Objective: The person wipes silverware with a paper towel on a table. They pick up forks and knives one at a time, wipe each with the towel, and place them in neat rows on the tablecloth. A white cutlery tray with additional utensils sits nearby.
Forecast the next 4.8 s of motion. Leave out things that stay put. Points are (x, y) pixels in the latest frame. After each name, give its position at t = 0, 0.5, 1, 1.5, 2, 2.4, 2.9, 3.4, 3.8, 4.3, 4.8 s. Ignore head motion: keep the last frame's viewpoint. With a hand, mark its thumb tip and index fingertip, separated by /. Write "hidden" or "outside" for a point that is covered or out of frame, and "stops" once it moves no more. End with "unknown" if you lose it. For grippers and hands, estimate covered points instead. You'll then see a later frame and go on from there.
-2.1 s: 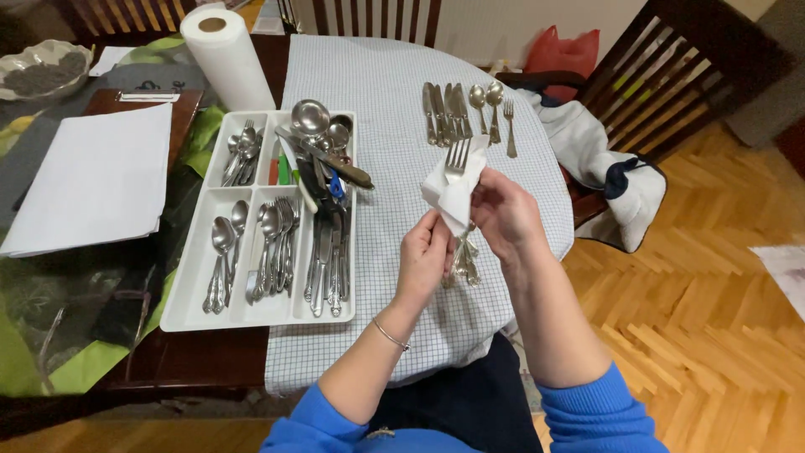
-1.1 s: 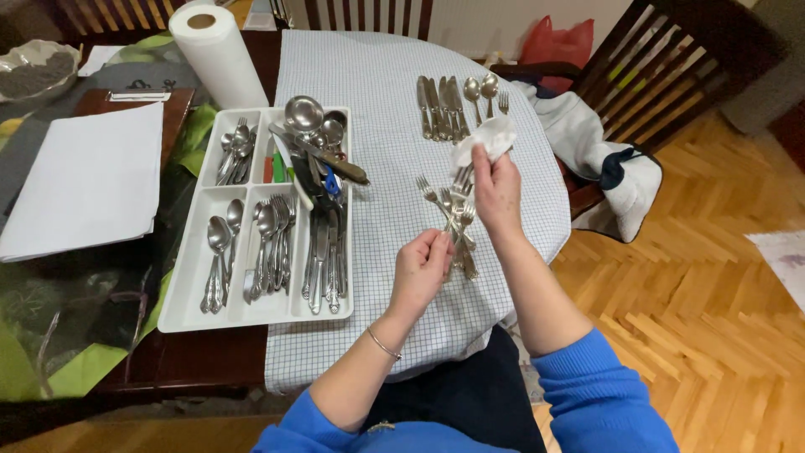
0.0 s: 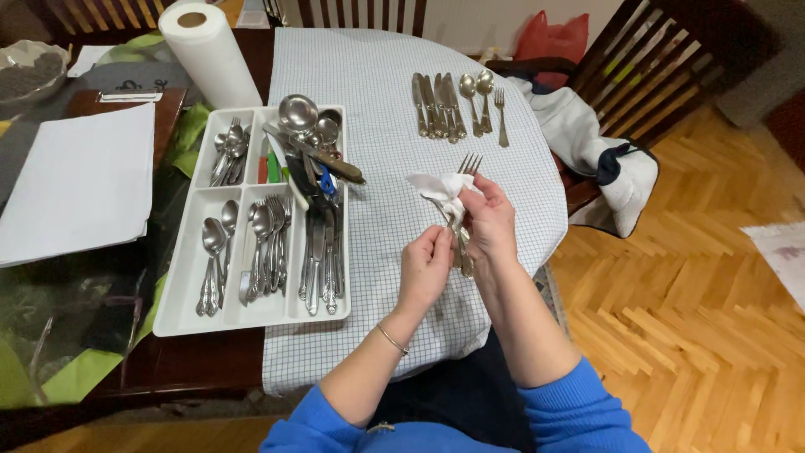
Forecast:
white paper towel: (444, 189) (450, 186) (452, 263) (472, 243) (511, 168) (510, 160) (515, 168) (498, 235) (498, 240) (491, 246) (456, 230)
silver fork: (453, 211) (450, 231) (428, 200) (478, 174) (516, 122) (515, 121) (507, 124) stops
silver fork: hidden hidden hidden hidden (453, 247) (453, 247) (453, 247) (450, 243) (450, 234) (427, 243) (436, 250)
left hand: (447, 230)/(456, 247) (438, 246)/(446, 265) (429, 210)/(439, 210) (452, 212)/(449, 200) (434, 304)/(432, 284) (432, 317)/(430, 297) (432, 285)/(432, 270) (450, 258)/(445, 253) (438, 253)/(438, 251) (419, 256)/(428, 268) (429, 265)/(438, 276)
right hand: (458, 188)/(469, 176) (464, 184)/(478, 168) (445, 231)/(443, 221) (478, 211)/(475, 207) (521, 145)/(522, 147) (518, 141)/(518, 144) (505, 178)/(528, 157) (500, 241)/(517, 233) (505, 244)/(512, 233) (497, 244)/(502, 234) (492, 224)/(455, 210)

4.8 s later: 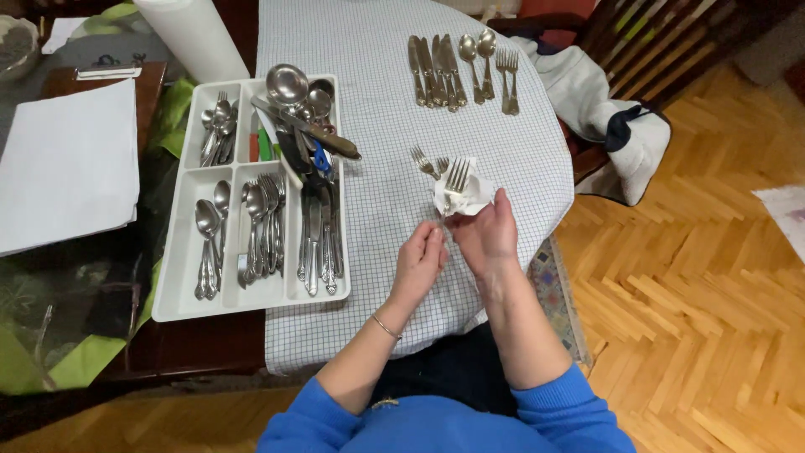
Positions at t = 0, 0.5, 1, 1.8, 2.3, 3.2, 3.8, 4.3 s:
white paper towel: (463, 195) (443, 202) (439, 199) (457, 172) (420, 198) (415, 191) (444, 167) (468, 90)
silver fork: (443, 216) (449, 213) (445, 215) (436, 242) (429, 194) (439, 149) (437, 127) (456, 120)
left hand: (436, 232)/(446, 243) (444, 234)/(452, 244) (439, 238)/(446, 250) (426, 262)/(433, 273) (424, 221)/(433, 228) (418, 219)/(432, 226) (440, 141)/(445, 144) (450, 147)/(462, 162)
right hand: (501, 188)/(462, 174) (458, 194)/(449, 192) (456, 186)/(446, 190) (467, 168)/(456, 180) (428, 192)/(420, 195) (430, 189)/(422, 204) (436, 180)/(433, 199) (493, 77)/(469, 78)

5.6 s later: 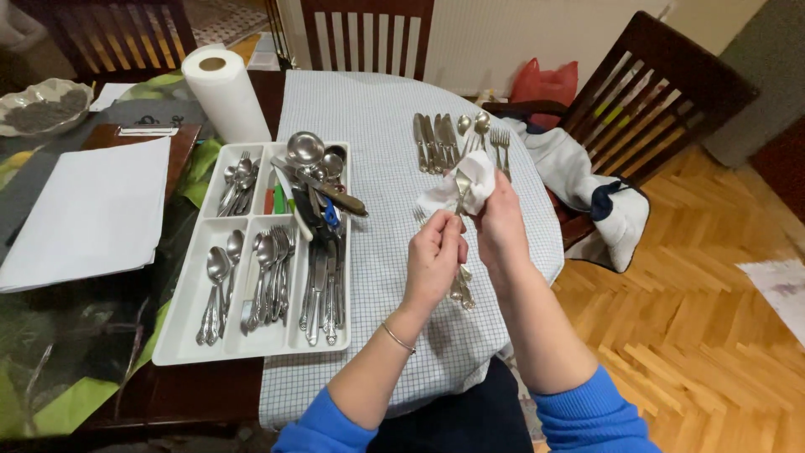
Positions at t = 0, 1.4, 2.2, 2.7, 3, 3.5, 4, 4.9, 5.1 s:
white paper towel: (463, 185) (453, 303) (492, 211) (487, 193) (489, 206) (502, 286) (490, 326) (462, 280) (459, 283)
silver fork: (458, 209) (429, 205) (499, 165) (486, 153) stops
silver fork: hidden hidden (452, 265) (452, 265) (452, 265) (454, 259) (430, 230) (452, 257) (439, 257)
left hand: (454, 219)/(465, 234) (429, 208)/(439, 212) (424, 303)/(429, 295) (426, 294)/(431, 290) (428, 291)/(434, 285) (469, 266)/(452, 262) (427, 233)/(431, 236) (471, 293)/(446, 273) (451, 273)/(445, 273)
right hand: (486, 169)/(469, 170) (442, 277)/(435, 269) (502, 194)/(495, 196) (492, 177)/(488, 184) (496, 190)/(490, 198) (515, 270)/(503, 270) (501, 311)/(488, 308) (475, 273)/(461, 265) (474, 272)/(465, 267)

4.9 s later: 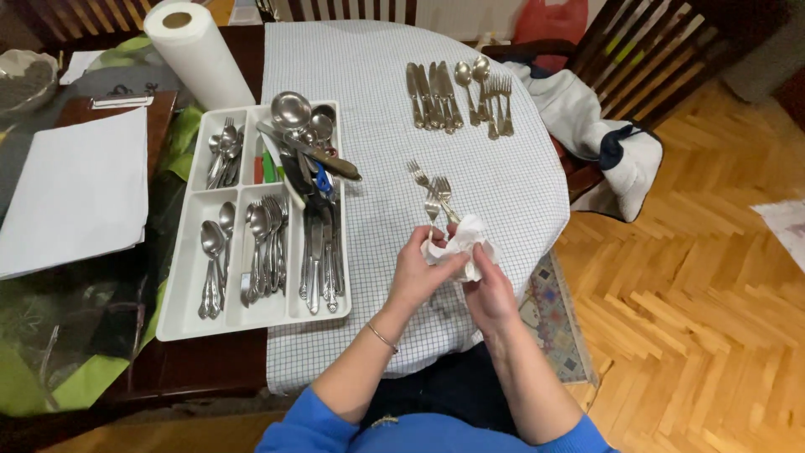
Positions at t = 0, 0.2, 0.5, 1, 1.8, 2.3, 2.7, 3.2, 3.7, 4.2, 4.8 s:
white paper towel: (460, 247) (458, 251) (447, 249) (448, 228) (443, 161) (457, 171) (482, 141) (450, 126) (444, 136) (450, 116) (435, 139)
silver fork: (450, 221) (435, 223) (406, 215) (410, 194) (396, 161) (409, 163) (412, 167) (436, 158) (442, 165) (439, 175) (440, 153)
left hand: (471, 261)/(444, 240) (449, 240)/(442, 240) (431, 218)/(429, 219) (443, 209)/(435, 197) (423, 164)/(421, 165) (442, 170)/(439, 166) (409, 157)/(430, 172) (438, 154)/(451, 187) (431, 197)/(449, 216) (423, 212)/(442, 231) (429, 181)/(447, 203)
right hand: (474, 239)/(460, 230) (474, 237)/(464, 232) (501, 236)/(509, 221) (469, 225)/(464, 224) (478, 153)/(476, 154) (443, 190)/(505, 142) (488, 167)/(500, 160) (449, 138)/(448, 129) (436, 133)/(444, 137) (446, 123)/(446, 114) (437, 132)/(434, 140)

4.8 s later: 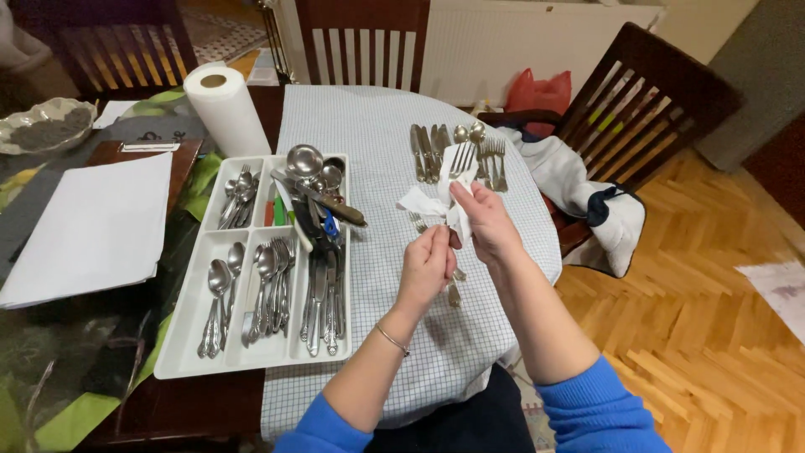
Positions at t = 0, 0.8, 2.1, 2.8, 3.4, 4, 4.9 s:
white paper towel: (448, 191) (496, 138) (428, 205) (466, 223) (465, 169) (465, 160) (486, 176)
silver fork: (452, 204) (444, 235) (440, 169) (420, 182) (459, 203) (469, 204) (459, 217)
left hand: (443, 228)/(459, 248) (434, 254)/(452, 273) (429, 230)/(437, 265) (422, 193)/(433, 216) (456, 221)/(471, 234) (462, 226)/(472, 248) (453, 232)/(466, 250)
right hand: (450, 185)/(446, 192) (489, 143)/(484, 147) (440, 210)/(429, 205) (476, 211)/(469, 213) (471, 182)/(454, 170) (463, 174)/(465, 171) (499, 176)/(481, 183)

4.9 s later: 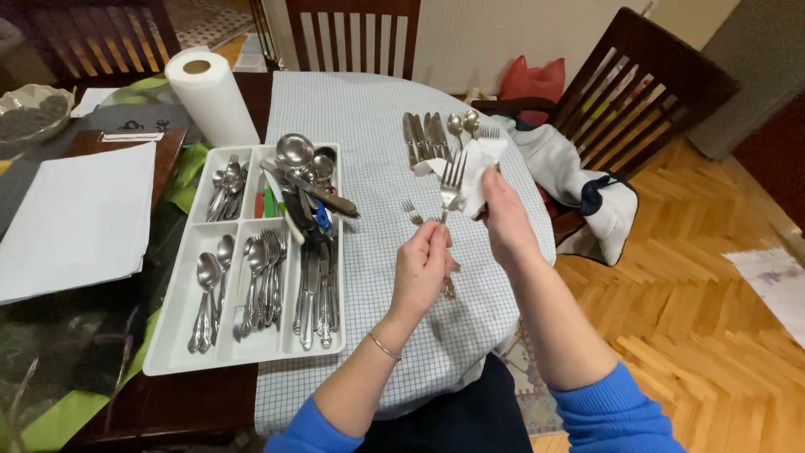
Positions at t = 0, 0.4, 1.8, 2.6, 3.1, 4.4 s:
white paper towel: (473, 171) (452, 180) (487, 223) (484, 192) (498, 216) (477, 269)
silver fork: (444, 215) (454, 218) (497, 164) (493, 147) stops
silver fork: hidden hidden (431, 234) (431, 234) (431, 234) (419, 221)
left hand: (439, 229)/(453, 247) (451, 237)/(460, 258) (422, 279)/(424, 267) (412, 297)/(417, 287) (418, 297)/(422, 287) (415, 231)/(426, 236)
right hand: (486, 171)/(468, 178) (462, 184)/(455, 174) (498, 196)/(489, 200) (488, 168)/(495, 179) (512, 190)/(496, 197) (509, 244)/(488, 250)

